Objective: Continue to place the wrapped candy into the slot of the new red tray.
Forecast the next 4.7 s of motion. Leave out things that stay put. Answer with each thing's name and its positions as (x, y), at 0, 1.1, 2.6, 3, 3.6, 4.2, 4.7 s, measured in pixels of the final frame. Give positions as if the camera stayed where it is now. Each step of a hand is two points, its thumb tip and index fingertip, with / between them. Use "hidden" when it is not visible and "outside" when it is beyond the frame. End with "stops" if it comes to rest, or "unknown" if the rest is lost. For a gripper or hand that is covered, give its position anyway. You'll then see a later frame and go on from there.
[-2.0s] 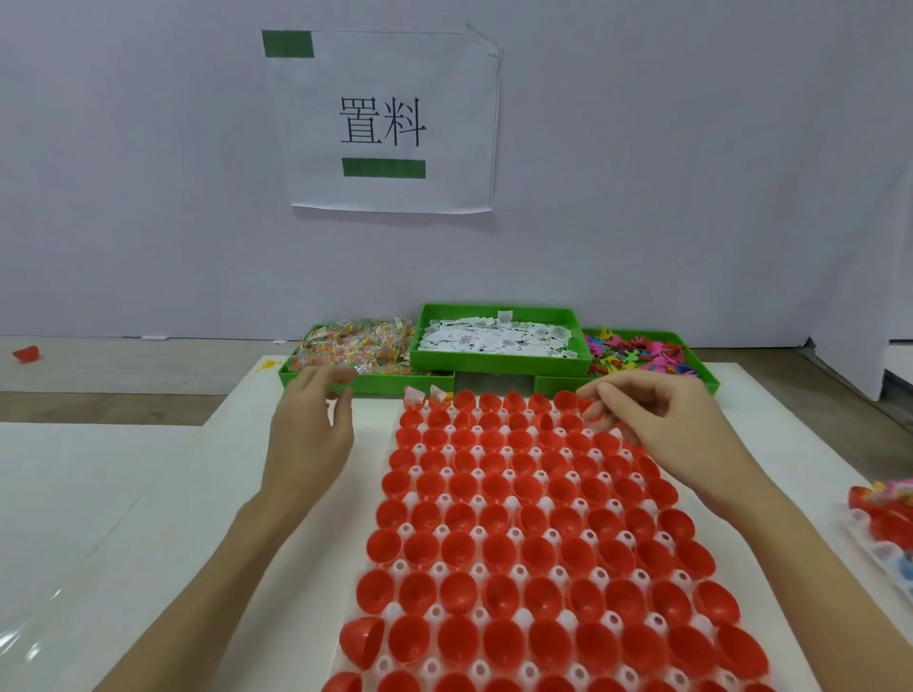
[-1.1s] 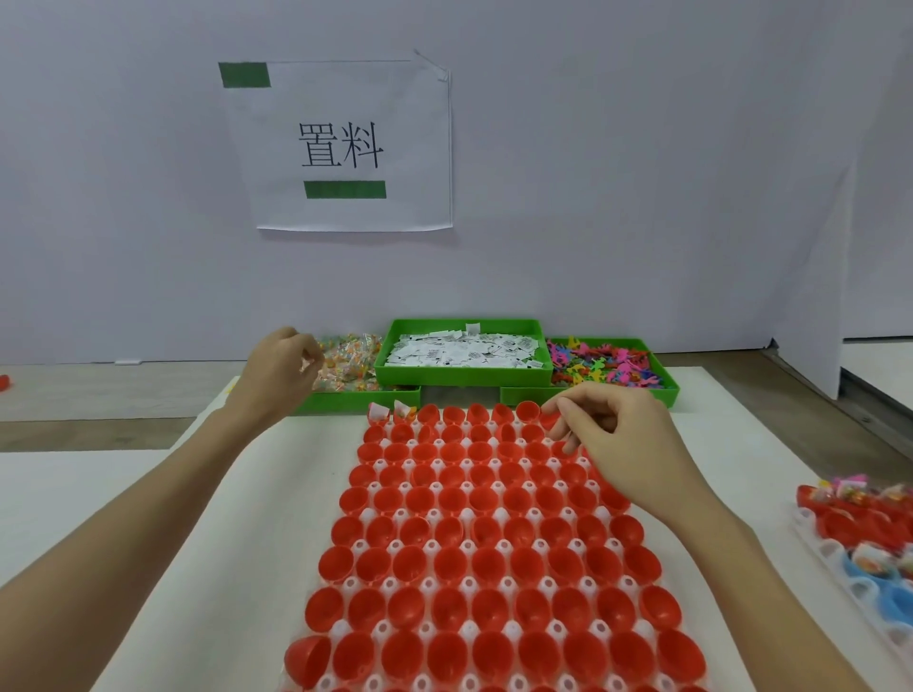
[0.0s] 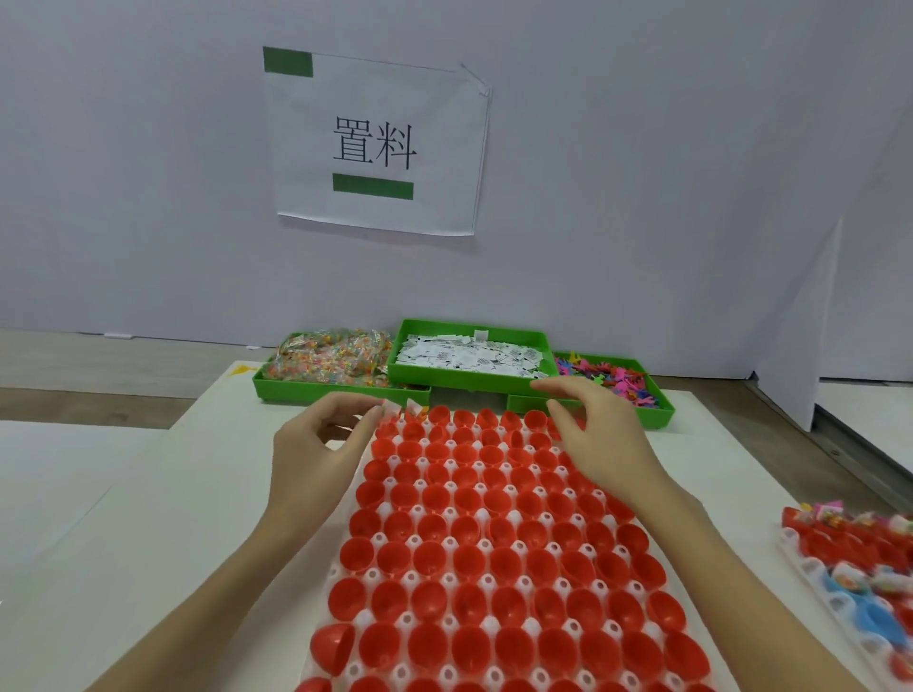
wrapped candy: hidden hidden (418, 431) (419, 431) (434, 453) (456, 459) (508, 432)
small white paper packet: hidden hidden (426, 436) (427, 436) (443, 458) (452, 454) (506, 427)
left hand: (377, 412)/(380, 404) (381, 415)/(383, 408) (414, 439)/(419, 428) (414, 437)/(416, 425) (432, 457)/(433, 450) (451, 467)/(449, 446) (441, 432)/(454, 430)
right hand: (555, 400)/(532, 380) (519, 342)/(517, 346) (577, 382)/(573, 378) (566, 391)/(566, 391) (511, 413)/(514, 402) (456, 467)/(459, 454) (505, 437)/(505, 417)

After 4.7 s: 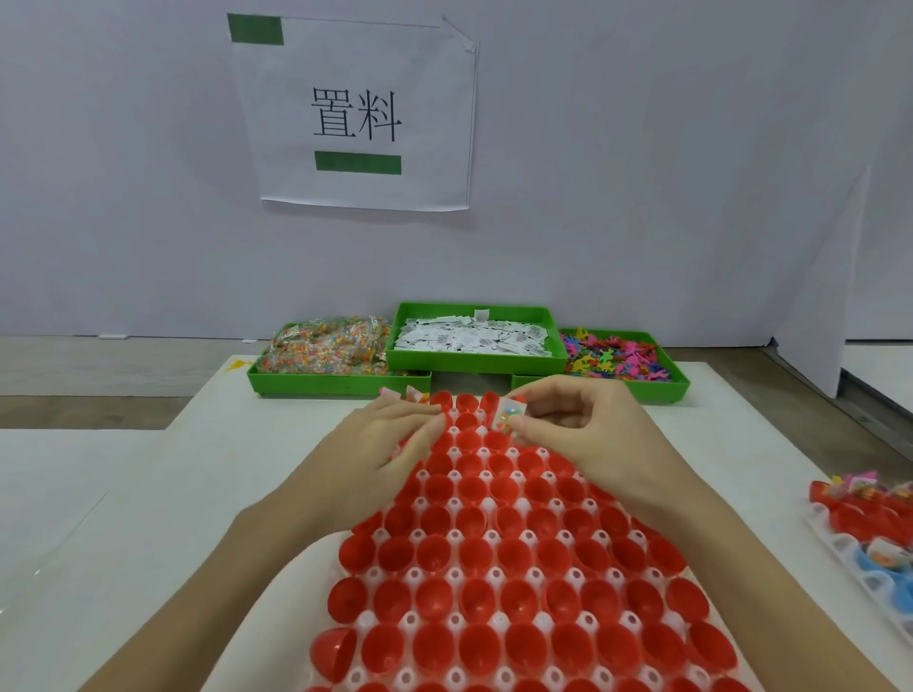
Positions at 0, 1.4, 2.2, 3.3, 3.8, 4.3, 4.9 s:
small white paper packet: (508, 412) hidden hidden (441, 402) stops
left hand: (439, 421)/(455, 416) (461, 441)/(463, 409) (459, 437)/(462, 405) (454, 431)/(458, 420) (427, 400)/(439, 407) (350, 371)/(368, 343) (326, 378)/(347, 377)
right hand: (507, 422)/(507, 401) (445, 396)/(436, 390) (448, 391)/(448, 378) (436, 393)/(441, 385) (478, 355)/(471, 367) (583, 381)/(560, 393) (589, 382)/(566, 394)

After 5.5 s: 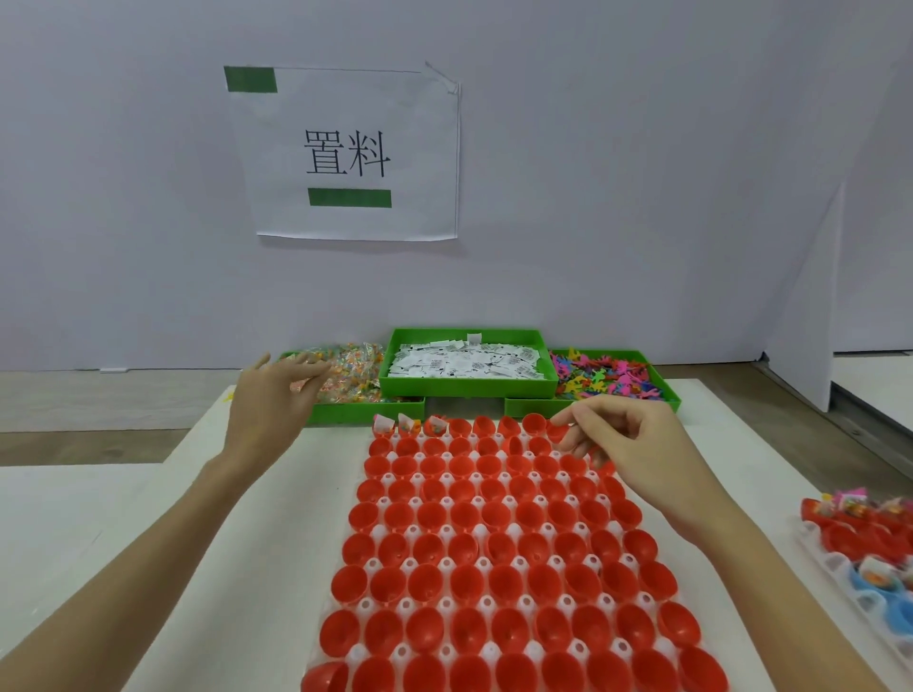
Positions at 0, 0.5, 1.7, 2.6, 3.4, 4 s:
wrapped orange candy: hidden hidden (407, 447) (442, 469) (403, 466) (391, 464)
small white paper packet: hidden hidden (522, 400) (441, 462) (407, 460) (393, 457)
left hand: (326, 376)/(328, 367) (359, 437)/(377, 438) (394, 455)/(396, 450) (430, 471)/(429, 465) (403, 459)/(405, 446) (394, 453)/(394, 443)
right hand: (577, 407)/(555, 418) (543, 382)/(528, 374) (530, 406)/(530, 394) (464, 463)/(451, 460) (606, 360)/(594, 363) (593, 389)/(607, 393)

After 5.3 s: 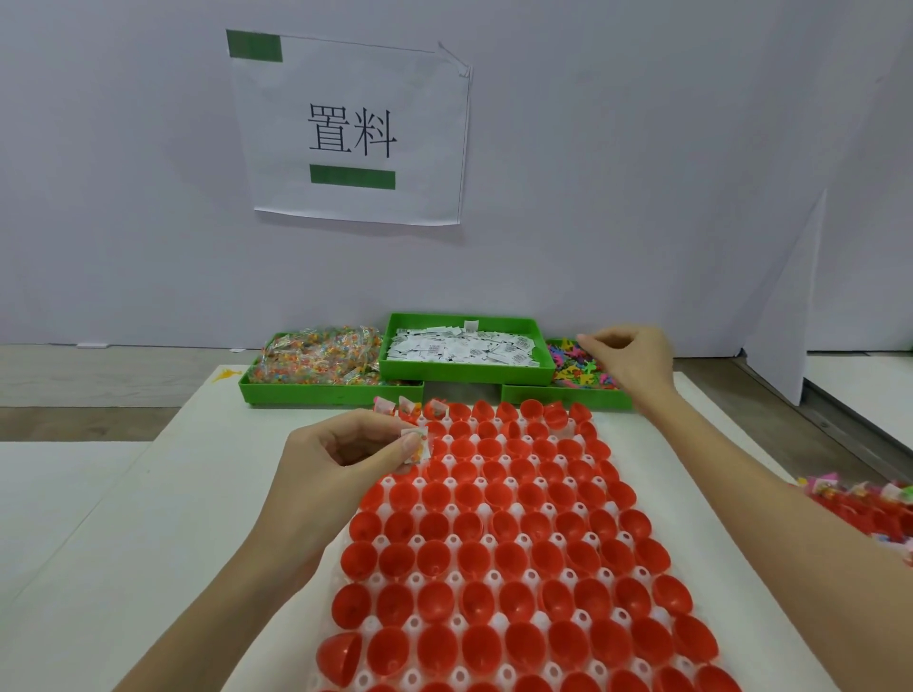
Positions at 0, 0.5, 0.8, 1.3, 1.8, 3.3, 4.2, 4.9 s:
wrapped orange candy: (414, 452) (454, 471) (462, 470) (513, 432) hidden hidden hidden hidden
small white paper packet: (415, 445) (456, 465) (465, 475) (518, 429) (459, 397) (461, 410) stops
small dark blue plastic toy: hidden (473, 437) (460, 454) hidden hidden (450, 405) stops
left hand: (417, 439)/(418, 430) (453, 468)/(448, 446) (455, 471)/(451, 460) (471, 433)/(475, 432) (474, 449)/(471, 439) (475, 439)/(470, 447) (344, 376)/(359, 374) (374, 418)/(381, 418)
right hand: (578, 337)/(582, 343) (475, 442)/(474, 433) (471, 458)/(461, 456) (511, 437)/(514, 423) (453, 400)/(454, 393) (455, 397)/(456, 399) (563, 391)/(545, 398) (560, 391)/(543, 400)

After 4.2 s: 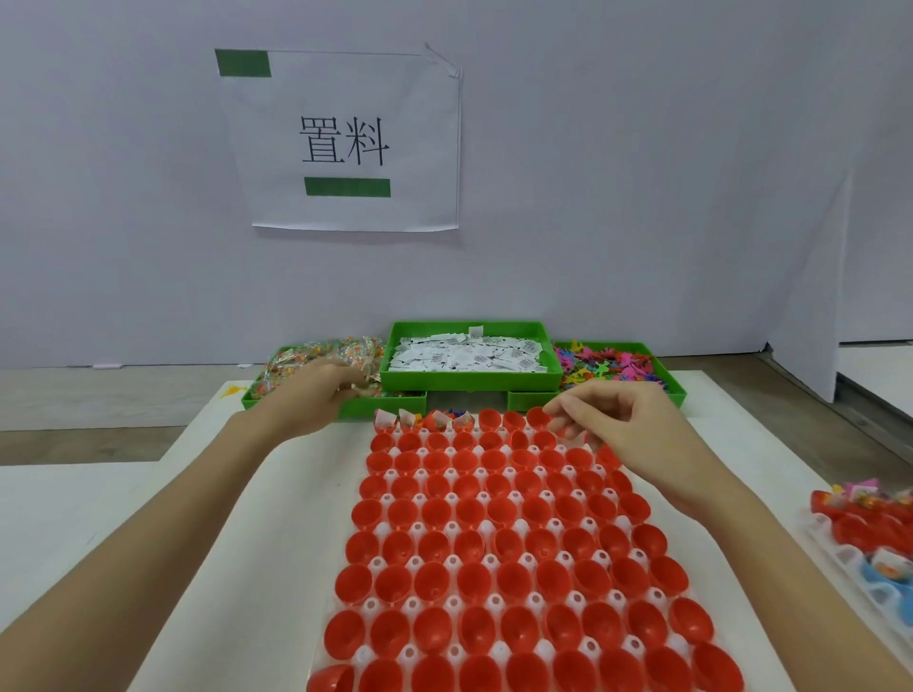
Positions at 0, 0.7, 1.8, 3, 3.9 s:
wrapped candy: hidden (386, 434) (394, 444) (418, 463) (427, 474)
small white paper packet: hidden hidden (500, 343) (425, 462) (440, 484)
left hand: (344, 389)/(361, 386) (370, 433)/(376, 433) (400, 447)/(399, 416) (427, 473)/(423, 458) (442, 483)/(437, 463)
right hand: (565, 399)/(546, 408) (562, 400)/(545, 410) (502, 338)/(504, 340) (589, 389)/(604, 386) (516, 425)/(516, 431)

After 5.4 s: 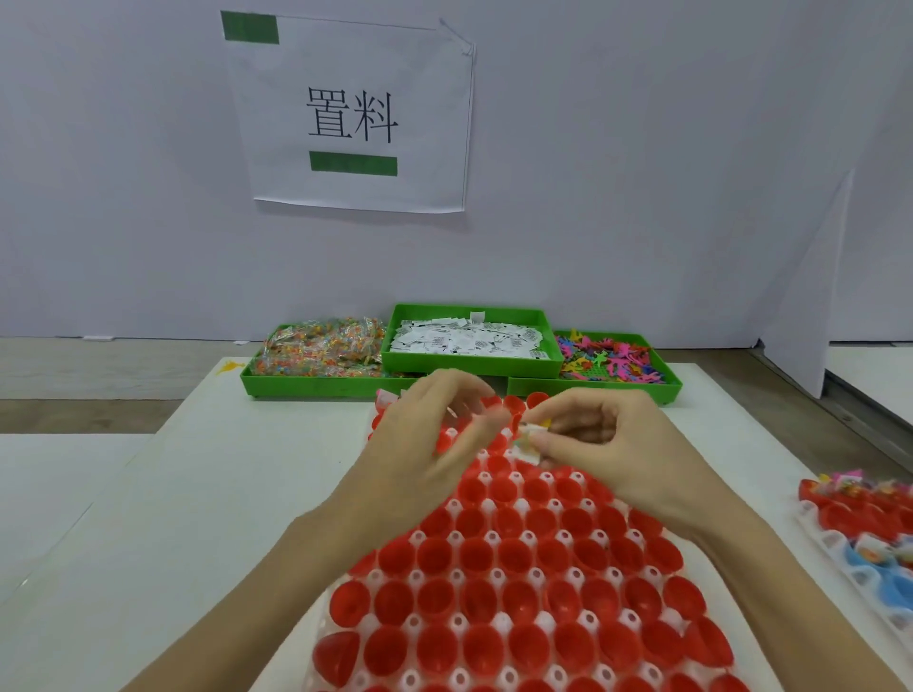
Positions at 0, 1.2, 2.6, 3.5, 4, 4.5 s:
small white paper packet: (528, 447) (479, 400) (488, 402) stops
left hand: (507, 410)/(497, 400) (514, 445)/(497, 427) (517, 452)/(499, 427) (505, 426)/(507, 423) (368, 358)/(376, 344) (334, 376)/(351, 382)
right hand: (527, 434)/(524, 421) (481, 391)/(478, 386) (493, 391)/(490, 391) (559, 378)/(541, 385) (575, 392)/(556, 403) (568, 398)/(550, 409)

